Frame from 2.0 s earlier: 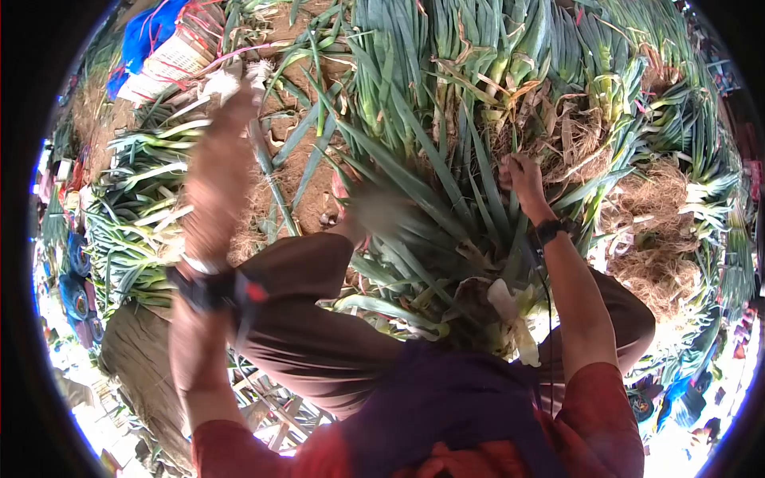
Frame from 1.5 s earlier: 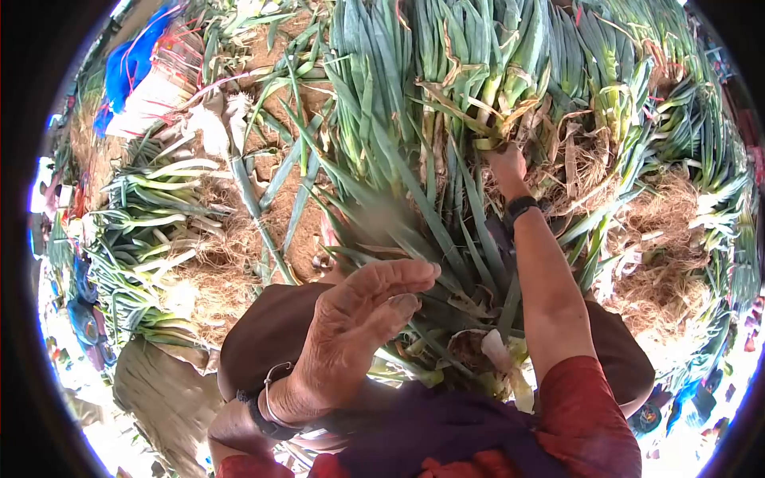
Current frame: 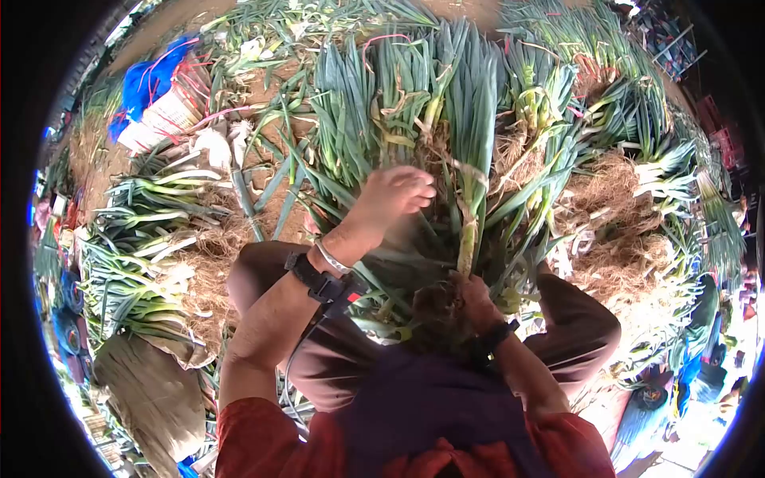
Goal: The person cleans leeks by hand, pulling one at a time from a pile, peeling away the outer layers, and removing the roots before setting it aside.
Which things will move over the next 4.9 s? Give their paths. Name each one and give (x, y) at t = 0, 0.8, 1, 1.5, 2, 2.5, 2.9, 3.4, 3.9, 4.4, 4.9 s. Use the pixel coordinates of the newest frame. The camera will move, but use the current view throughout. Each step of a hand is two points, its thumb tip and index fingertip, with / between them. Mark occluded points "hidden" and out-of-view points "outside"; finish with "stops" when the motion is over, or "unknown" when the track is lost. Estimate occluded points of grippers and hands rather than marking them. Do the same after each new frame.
leek: (473, 173) (382, 149) (394, 145) (421, 175) (345, 135) (368, 146) (384, 150) (328, 148) (342, 113) (350, 116) (344, 127)
left hand: (427, 176)/(432, 181) (372, 130)/(372, 113) (382, 134)/(379, 118) (429, 173)/(427, 157) (312, 101)/(307, 92) (352, 147)/(349, 130) (359, 131)/(371, 137) (417, 207)/(409, 192) (381, 142)/(398, 163) (359, 135)/(399, 135) (390, 169)/(423, 166)
right hand: (453, 271)/(452, 277) (442, 227)/(433, 212) (426, 183)/(422, 176) (429, 203)/(426, 191) (448, 317)/(446, 312) (416, 255)/(425, 242) (398, 295)/(402, 294) (384, 291)/(388, 290) (390, 301)/(395, 297) (388, 303)/(389, 300) (390, 320)/(393, 305)

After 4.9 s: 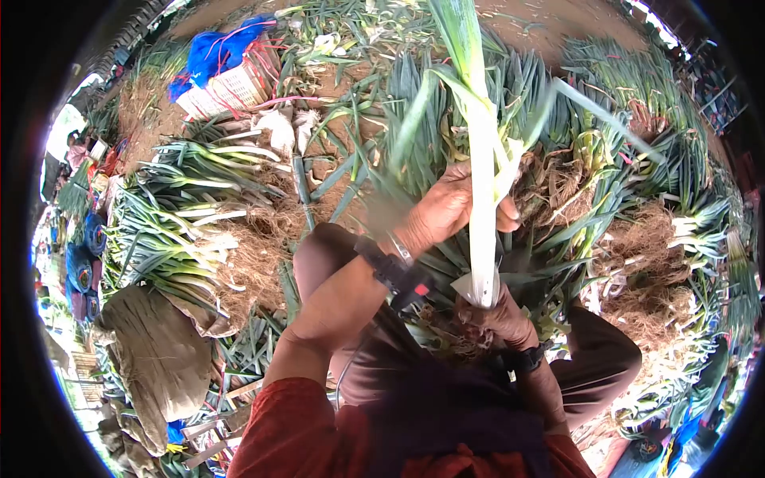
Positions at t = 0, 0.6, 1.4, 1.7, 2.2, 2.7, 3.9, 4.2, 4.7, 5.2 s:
leek: (482, 137) (486, 133) (452, 144) (438, 139) (398, 145) (385, 188) (402, 152) (405, 147) (412, 151) (413, 164)
left hand: (493, 182)/(516, 186) (457, 250)/(466, 247) (504, 176)/(504, 187) (494, 171)/(492, 185) (486, 184)/(486, 196) (467, 183)/(458, 204) (394, 118)/(406, 113) (398, 115)/(411, 112) (389, 110)/(409, 105) (398, 111)/(409, 102)
right hand: (460, 318)/(461, 306) (483, 261)/(488, 258) (493, 255)/(499, 243) (501, 241)/(501, 236) (510, 242)/(500, 240) (539, 279)/(541, 277) (462, 268)/(478, 260) (462, 266)/(480, 250) (461, 264)/(480, 250) (444, 269)/(470, 257)

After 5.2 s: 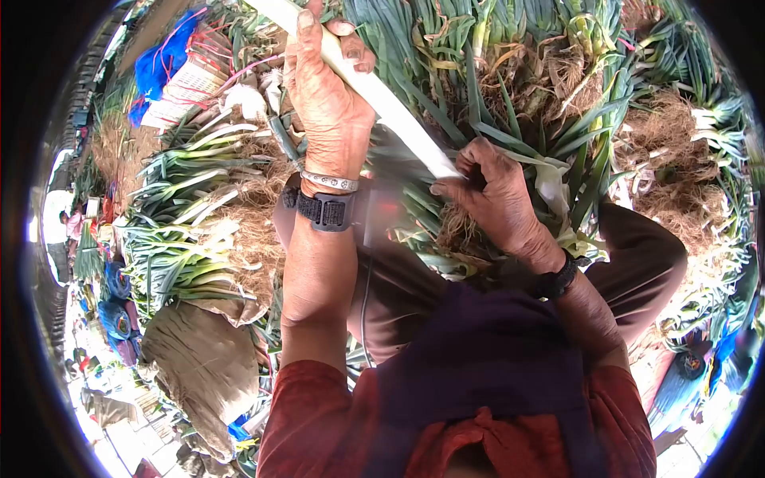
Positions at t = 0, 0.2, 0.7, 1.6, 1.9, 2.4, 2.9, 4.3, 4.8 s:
leek: (353, 72) (349, 73) (338, 67) (421, 32) (533, 62) (218, 79) hidden hidden hidden
leek: hidden hidden hidden hidden hidden hidden hidden (562, 32) (533, 48)
left hand: (306, 18)/(322, 5) (301, 21)/(322, 11) (307, 31)/(308, 29) (428, 31)/(425, 30) (542, 66)/(546, 78) (209, 75)/(208, 76) (287, 82)/(281, 58) (435, 81)/(446, 84) (452, 85)/(463, 91)
right hand: (439, 188)/(467, 167) (443, 197)/(455, 182) (456, 200)/(457, 173) (482, 196)/(485, 180) (492, 234)/(492, 219) (517, 184)/(514, 180) (526, 113)/(523, 116) (556, 112)/(548, 102) (520, 126)/(515, 126)

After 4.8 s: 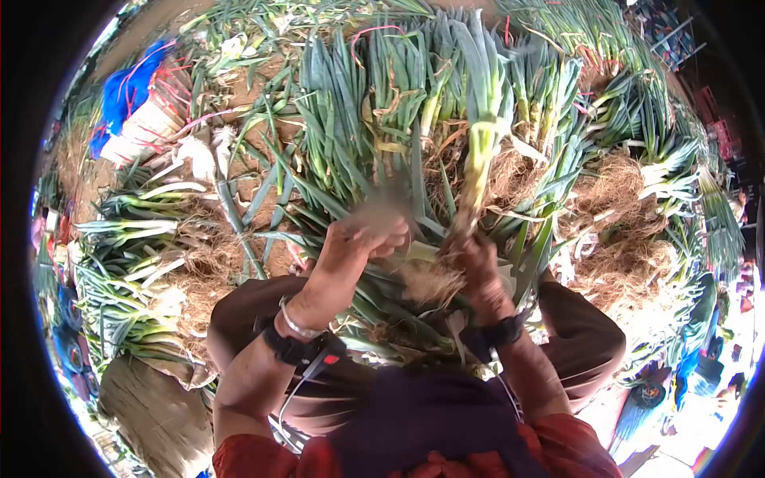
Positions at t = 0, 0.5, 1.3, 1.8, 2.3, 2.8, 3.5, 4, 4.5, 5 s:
leek: (480, 149) (467, 199) (382, 195) (352, 167) (284, 205) (342, 217) (360, 221) (373, 168) (420, 112) (395, 155)
left hand: (385, 226)/(398, 223) (398, 197)/(406, 188) (328, 186)/(347, 163) (265, 150)/(269, 134) (223, 162)/(233, 142) (276, 183)/(295, 168) (317, 177)/(340, 160) (328, 175)/(330, 135) (377, 208)/(391, 188) (368, 206)/(401, 192)
right hand: (457, 236)/(452, 233) (458, 334)/(459, 323) (423, 232)/(423, 229) (471, 306)/(475, 299) (409, 256)/(408, 231) (395, 255)/(400, 250) (402, 286)/(403, 286) (405, 309)/(412, 290) (419, 315)/(431, 295) (395, 323)/(400, 299)

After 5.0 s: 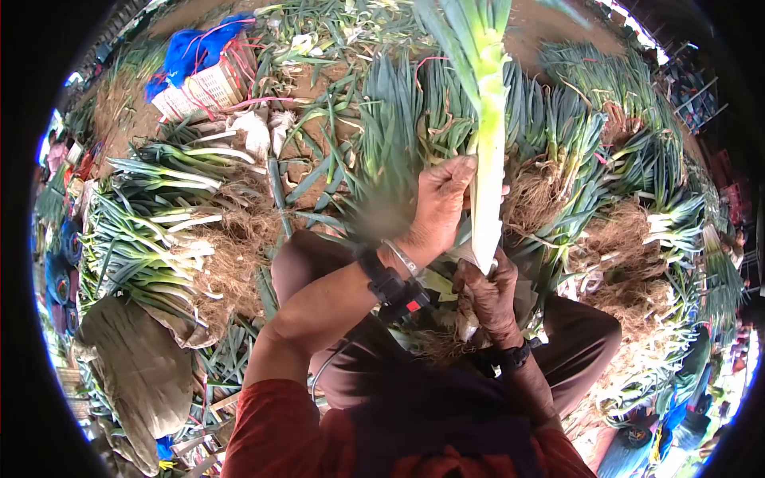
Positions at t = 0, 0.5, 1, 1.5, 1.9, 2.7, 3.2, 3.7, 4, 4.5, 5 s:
leek: (490, 137) (470, 157) (400, 160) (434, 184) (425, 163) (420, 179) (393, 166) (396, 178) (389, 174) (386, 89) (391, 104)
left hand: (472, 161)/(489, 161) (450, 126)/(457, 122) (413, 97)/(407, 100) (447, 114)/(466, 104) (406, 79)/(433, 84) (410, 96)/(401, 73) (354, 80)/(345, 64) (368, 86)/(358, 74) (356, 80)/(354, 74) (422, 108)/(398, 92) (411, 101)/(395, 92)
right hand: (462, 262)/(464, 249) (451, 262)/(461, 245) (466, 344)/(460, 337) (436, 292)/(424, 280) (460, 277)/(461, 264) (468, 261)/(471, 254) (481, 311)/(482, 298) (444, 284)/(446, 277) (492, 316)/(483, 305) (421, 238)/(435, 219) (498, 388)/(494, 379)

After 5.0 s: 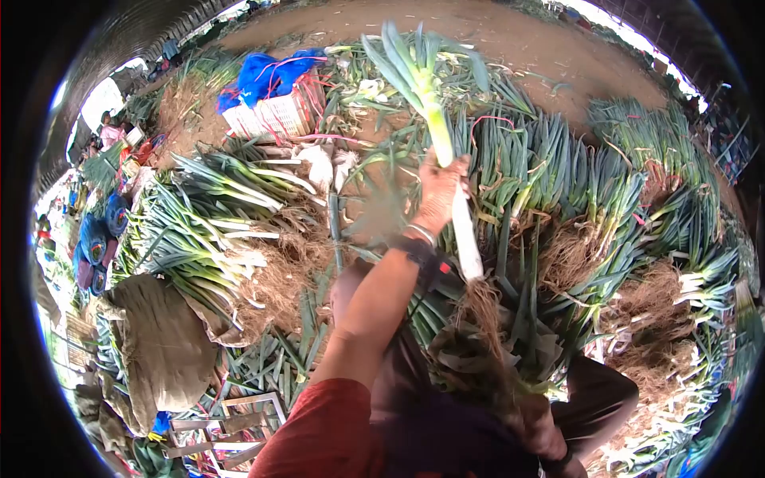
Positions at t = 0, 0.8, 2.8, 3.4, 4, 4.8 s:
leek: (447, 161) (563, 222) hidden hidden hidden hidden
leek: hidden hidden (581, 202) (540, 251) (532, 232) (515, 217)
left hand: (464, 160)/(452, 152) (562, 269)/(567, 232) (536, 274)/(538, 275) (531, 247)/(524, 242) (522, 249)/(526, 244) (505, 196)/(515, 193)
right hand: (508, 419)/(505, 409) (507, 322)/(510, 312) (564, 240)/(552, 231) (505, 317)/(509, 310) (505, 328)/(504, 320) (495, 314)/(512, 298)

